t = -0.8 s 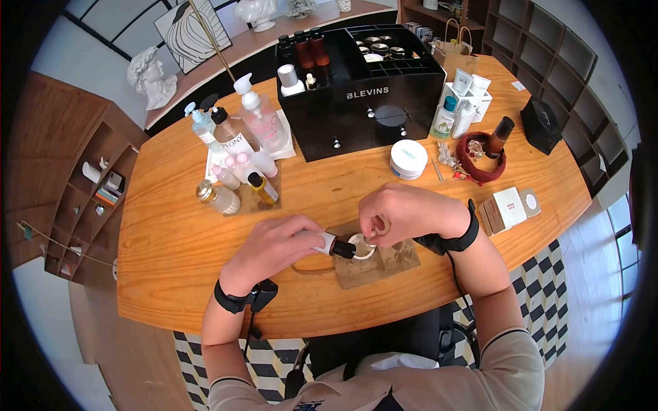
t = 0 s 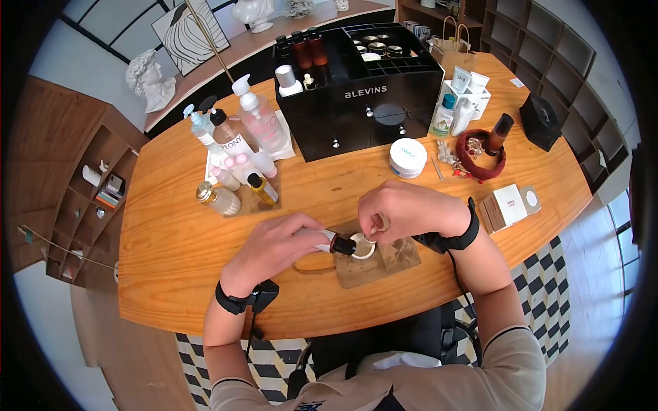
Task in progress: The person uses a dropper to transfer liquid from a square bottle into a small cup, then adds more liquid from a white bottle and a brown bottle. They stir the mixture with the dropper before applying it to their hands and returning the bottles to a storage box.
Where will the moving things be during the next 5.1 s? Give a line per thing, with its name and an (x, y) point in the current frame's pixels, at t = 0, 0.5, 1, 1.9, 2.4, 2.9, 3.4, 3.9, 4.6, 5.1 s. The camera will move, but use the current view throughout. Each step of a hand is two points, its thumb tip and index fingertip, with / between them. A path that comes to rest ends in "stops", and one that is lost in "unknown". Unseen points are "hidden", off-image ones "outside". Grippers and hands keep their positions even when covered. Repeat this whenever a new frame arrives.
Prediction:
brown bottle with white label and black cap: (326, 241) (325, 244) (326, 244) (319, 235) (314, 228) (315, 220) (298, 201) (311, 210) (328, 41) (334, 51)
left hand: (321, 250)/(326, 241) (322, 249)/(326, 238) (323, 250)/(329, 238) (318, 244)/(324, 218) (316, 239)/(321, 216) (319, 233)/(317, 207) (280, 206)/(293, 186) (291, 209)/(311, 199) (231, 180)/(287, 156) (253, 194)/(264, 176)
right hand: (374, 240)/(372, 233) (380, 243)/(370, 239) (379, 240)/(368, 236) (375, 228)/(369, 218) (361, 224)/(353, 214) (361, 221)/(356, 194) (356, 221)/(338, 174) (350, 219)/(331, 169) (338, 11)/(341, 6) (329, 35)/(337, 27)

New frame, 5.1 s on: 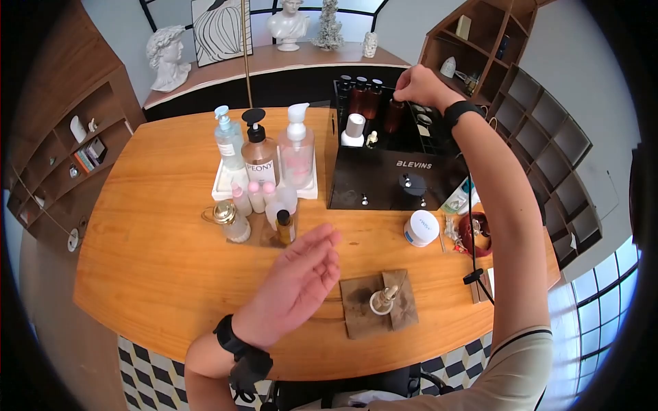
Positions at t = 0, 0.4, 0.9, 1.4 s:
left hand: (310, 242)/(324, 225) (319, 247)/(323, 235) (314, 239)/(323, 227) (307, 270)/(358, 247)
right hand: (394, 96)/(401, 90) (389, 90)/(393, 84) (396, 70)/(399, 61) (327, 332)/(321, 270)

